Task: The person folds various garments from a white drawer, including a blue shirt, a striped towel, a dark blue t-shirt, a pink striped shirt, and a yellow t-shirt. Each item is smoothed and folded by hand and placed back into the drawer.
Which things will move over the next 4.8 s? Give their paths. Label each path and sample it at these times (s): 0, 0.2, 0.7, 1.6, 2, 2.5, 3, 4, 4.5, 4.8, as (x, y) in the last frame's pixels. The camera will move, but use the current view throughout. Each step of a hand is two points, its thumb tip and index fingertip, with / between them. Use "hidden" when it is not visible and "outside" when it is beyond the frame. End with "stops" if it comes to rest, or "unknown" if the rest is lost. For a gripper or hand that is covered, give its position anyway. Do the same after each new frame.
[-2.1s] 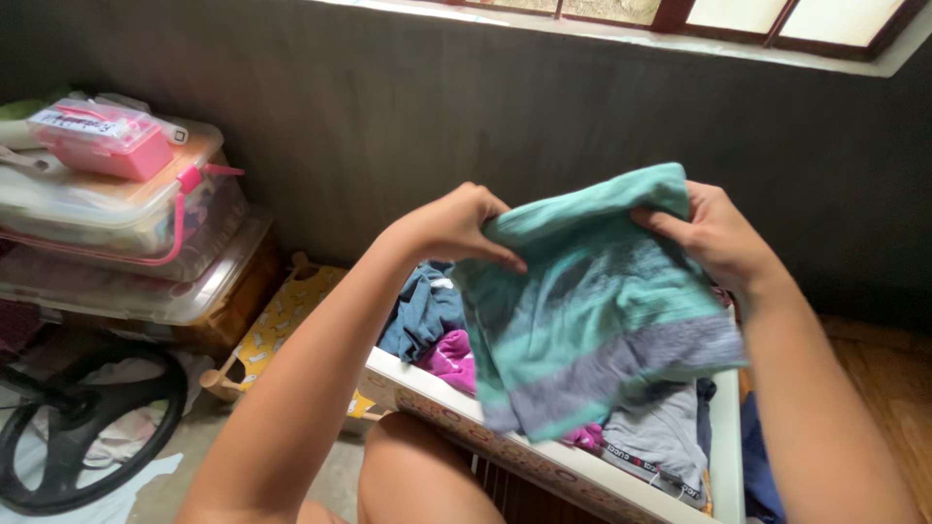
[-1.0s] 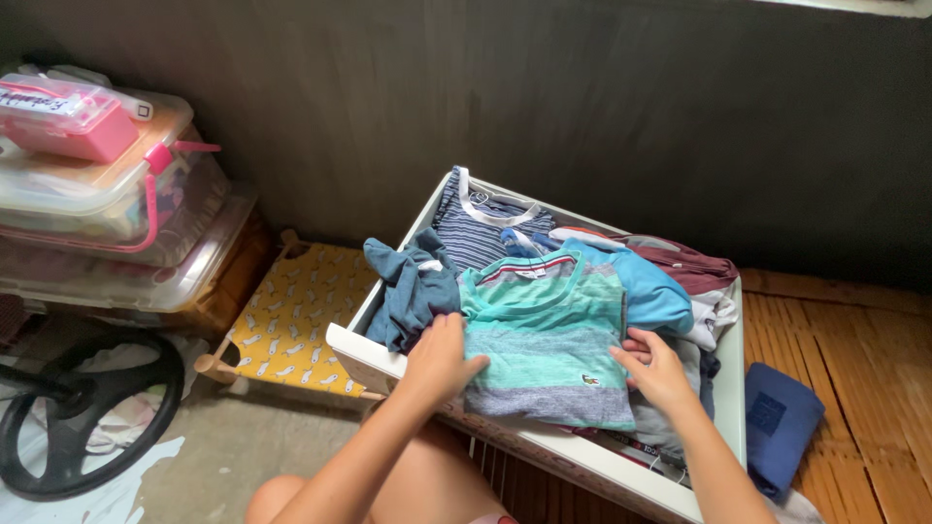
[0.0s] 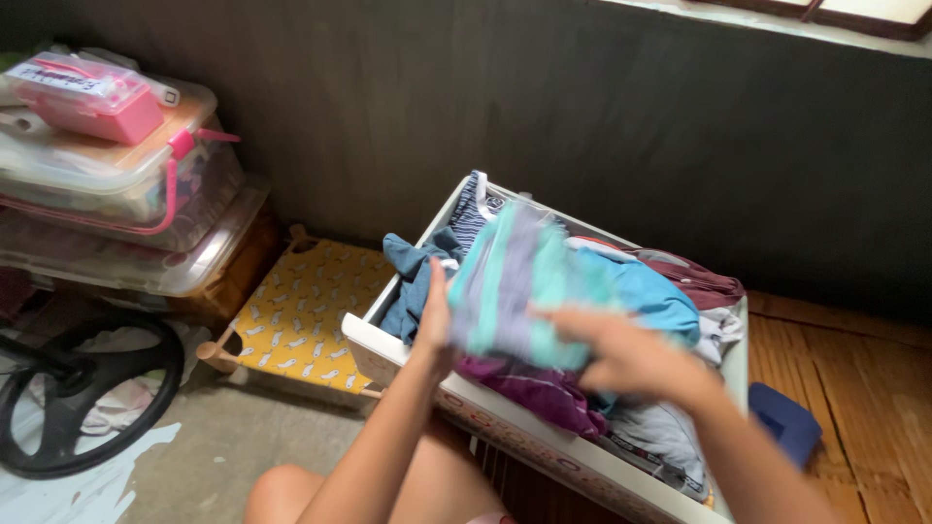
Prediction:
teal and grey striped t-shirt: (532, 288) (532, 350) (531, 354) (719, 390) (762, 462) (765, 440) (758, 460) (756, 470) (766, 468) (769, 465)
left hand: (433, 257)/(496, 256) (449, 319)/(429, 295) (514, 366)/(499, 351) (574, 428)/(613, 392) (648, 466)/(665, 427) outside (732, 468)/(739, 469) (789, 394)/(806, 370) (785, 371)/(761, 366) (799, 347)/(797, 361)
right hand: (582, 377)/(526, 311) (539, 412)/(536, 391) (494, 338)/(510, 342) outside/(919, 368) outside outside outside outside outside outside

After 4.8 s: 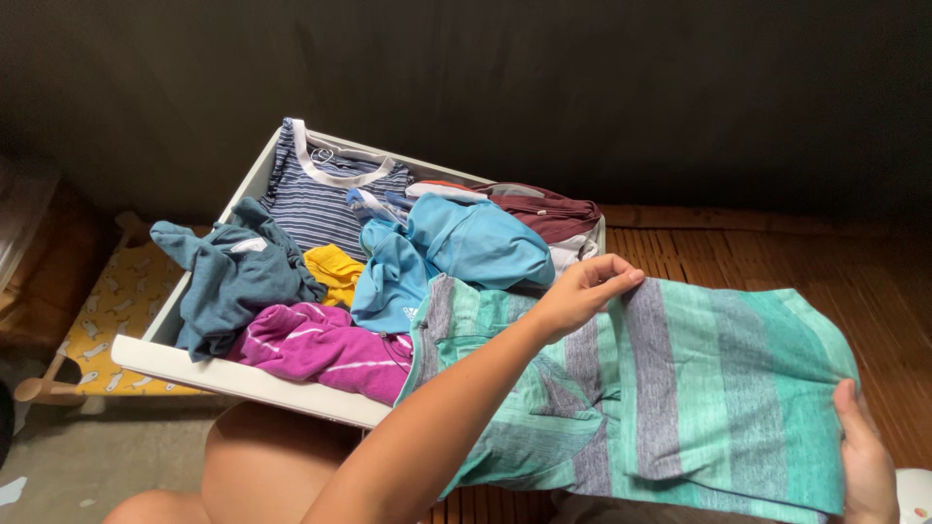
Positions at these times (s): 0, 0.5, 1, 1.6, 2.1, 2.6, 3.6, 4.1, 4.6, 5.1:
teal and grey striped t-shirt: (623, 393) (621, 397) (624, 401) (506, 401) (495, 400) (501, 412) (340, 379) (347, 325) (356, 365) (664, 327)
left hand: (637, 275)/(637, 288) (648, 328)/(646, 326) (596, 328)/(590, 310) (465, 297)/(495, 296) (432, 362)/(426, 290) (525, 309)/(517, 256) (273, 470)/(278, 451) (287, 327)/(269, 316) (320, 396)/(332, 382) (414, 340)/(409, 321)
right hand: (848, 382)/(816, 362) (836, 380)/(851, 336) (814, 408)/(813, 351) (573, 379)/(586, 292) (547, 423)/(585, 381) (550, 415)/(560, 338) (472, 418)/(458, 403) (437, 275)/(454, 266) (389, 362)/(377, 354) (674, 344)/(705, 301)

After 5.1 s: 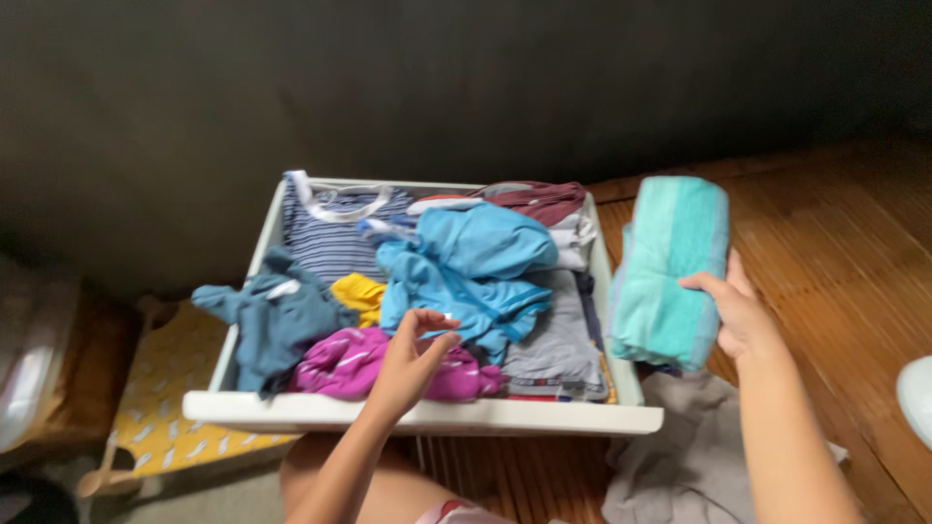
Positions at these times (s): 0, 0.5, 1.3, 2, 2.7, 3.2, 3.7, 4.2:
teal and grey striped t-shirt: (671, 271) (659, 311) (667, 306) (660, 308) (670, 317) stops
dark blue t-shirt: (280, 317) (280, 317) (280, 317) (280, 317) (280, 317) (280, 317) (289, 303) (364, 284)
bright blue sports shirt: (466, 274) (466, 274) (466, 274) (466, 274) (466, 274) (449, 276) (416, 288) (416, 288)
left hand: (454, 333)/(445, 318) (467, 310)/(467, 295) (466, 311)/(467, 296) (463, 309)/(463, 295) (460, 311)/(464, 300) (431, 300)/(429, 286) (310, 334)/(257, 321) (277, 246)/(282, 219)
right hand: (684, 283)/(702, 240) (667, 322)/(695, 295) (636, 301)/(661, 282) (626, 300)/(643, 278) (598, 234)/(606, 215) (496, 270)/(499, 239) (398, 322)/(384, 289) (382, 273)/(384, 252)

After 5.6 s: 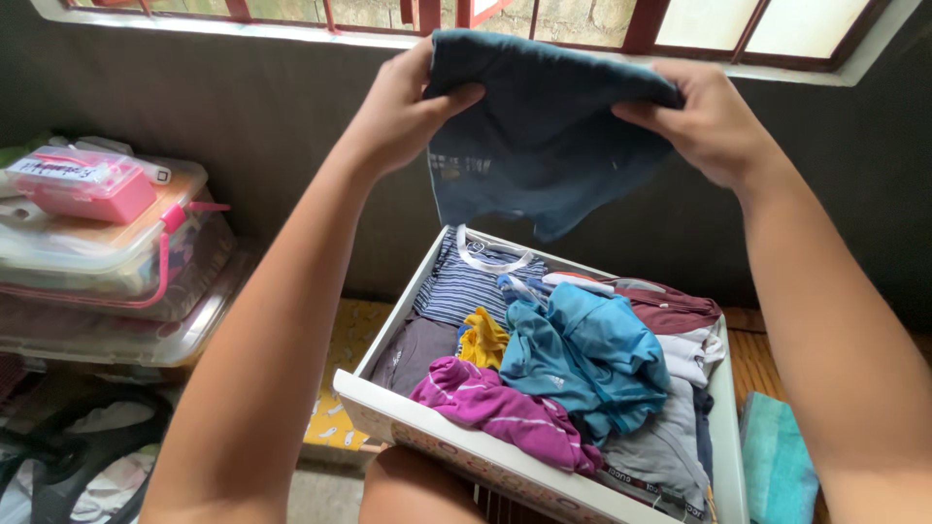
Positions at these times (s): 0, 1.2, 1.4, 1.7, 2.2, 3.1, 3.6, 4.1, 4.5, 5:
dark blue t-shirt: (542, 131) (523, 383) (530, 389) (523, 385) (527, 377) (525, 379) (533, 177) (528, 318) (528, 332) (529, 357)
left hand: (481, 89)/(479, 54) (586, 378)/(575, 375) (539, 340)/(526, 342) (317, 327)/(300, 334) (560, 412)/(566, 397) (412, 331)/(399, 296) (490, 104)/(488, 77) (487, 358)/(463, 326) (484, 353)/(465, 330) (476, 482)/(491, 467)
right hand: (619, 113)/(611, 101) (598, 366)/(596, 347) (598, 366)/(596, 348) (599, 365)/(594, 348) (593, 360)/(590, 347) (569, 332)/(564, 331) (606, 97)/(589, 68) (607, 380)/(580, 352) (590, 364)/(576, 344) (636, 475)/(621, 463)

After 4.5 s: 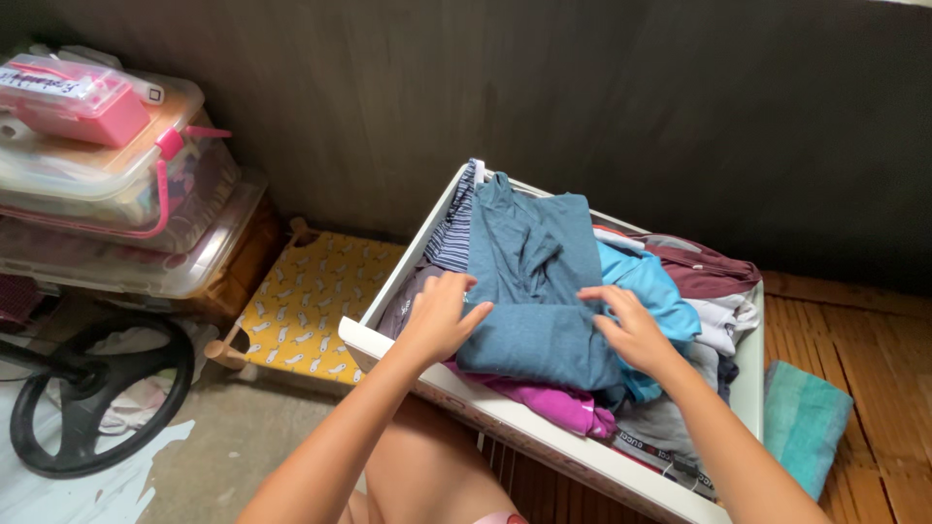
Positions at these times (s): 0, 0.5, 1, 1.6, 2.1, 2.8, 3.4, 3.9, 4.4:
dark blue t-shirt: (536, 291) (535, 320) (535, 323) (536, 319) (537, 313) (538, 316) (541, 315) (537, 315) (536, 333)
left hand: (487, 313)/(469, 287) (471, 448)/(487, 434) (494, 452)/(475, 434) (516, 277)/(495, 254) (506, 237)/(494, 227) (554, 292)/(551, 277) (516, 213)/(520, 207) (541, 253)/(545, 214) (476, 350)/(471, 340)
right hand: (600, 329)/(587, 307) (640, 448)/(625, 435) (596, 403)/(588, 393) (567, 271)/(584, 266) (577, 277)/(569, 246) (562, 210)/(576, 204) (564, 216)/(576, 211) (552, 247)/(557, 209) (573, 374)/(564, 333)

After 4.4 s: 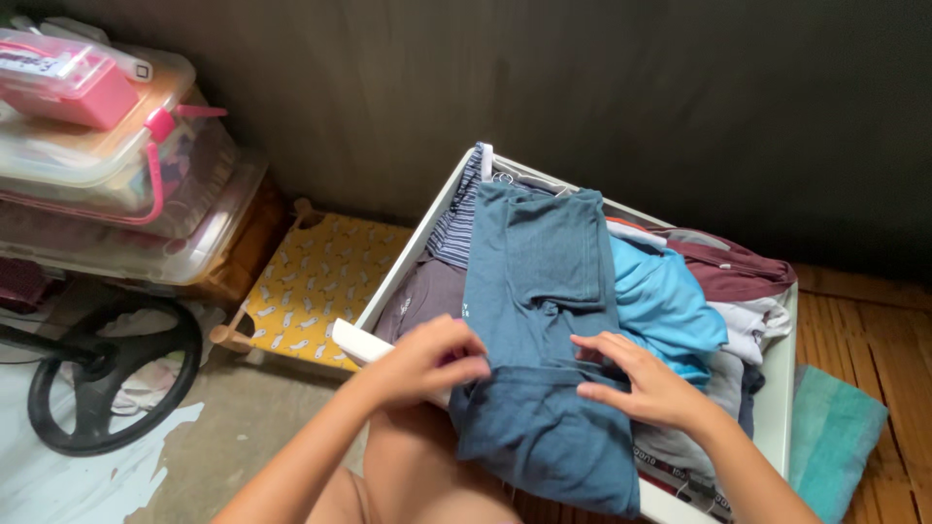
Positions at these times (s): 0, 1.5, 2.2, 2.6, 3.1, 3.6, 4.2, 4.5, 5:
dark blue t-shirt: (543, 342) (534, 374) (537, 384) (539, 364) (539, 364) (544, 259) (524, 271) (527, 265) (531, 283)
left hand: (477, 367)/(473, 354) outside/(513, 506) (551, 388)/(548, 361) (578, 349)/(575, 348) (574, 283)/(573, 281) (571, 228)/(573, 174) (542, 275)/(546, 233) (541, 262)/(547, 231) (548, 247)/(557, 207)
right hand: (584, 390)/(574, 343) (579, 443)/(585, 425) (619, 389)/(610, 394) (616, 365)/(604, 369) (591, 292)/(577, 296) outside outside outside (641, 119)/(637, 95)

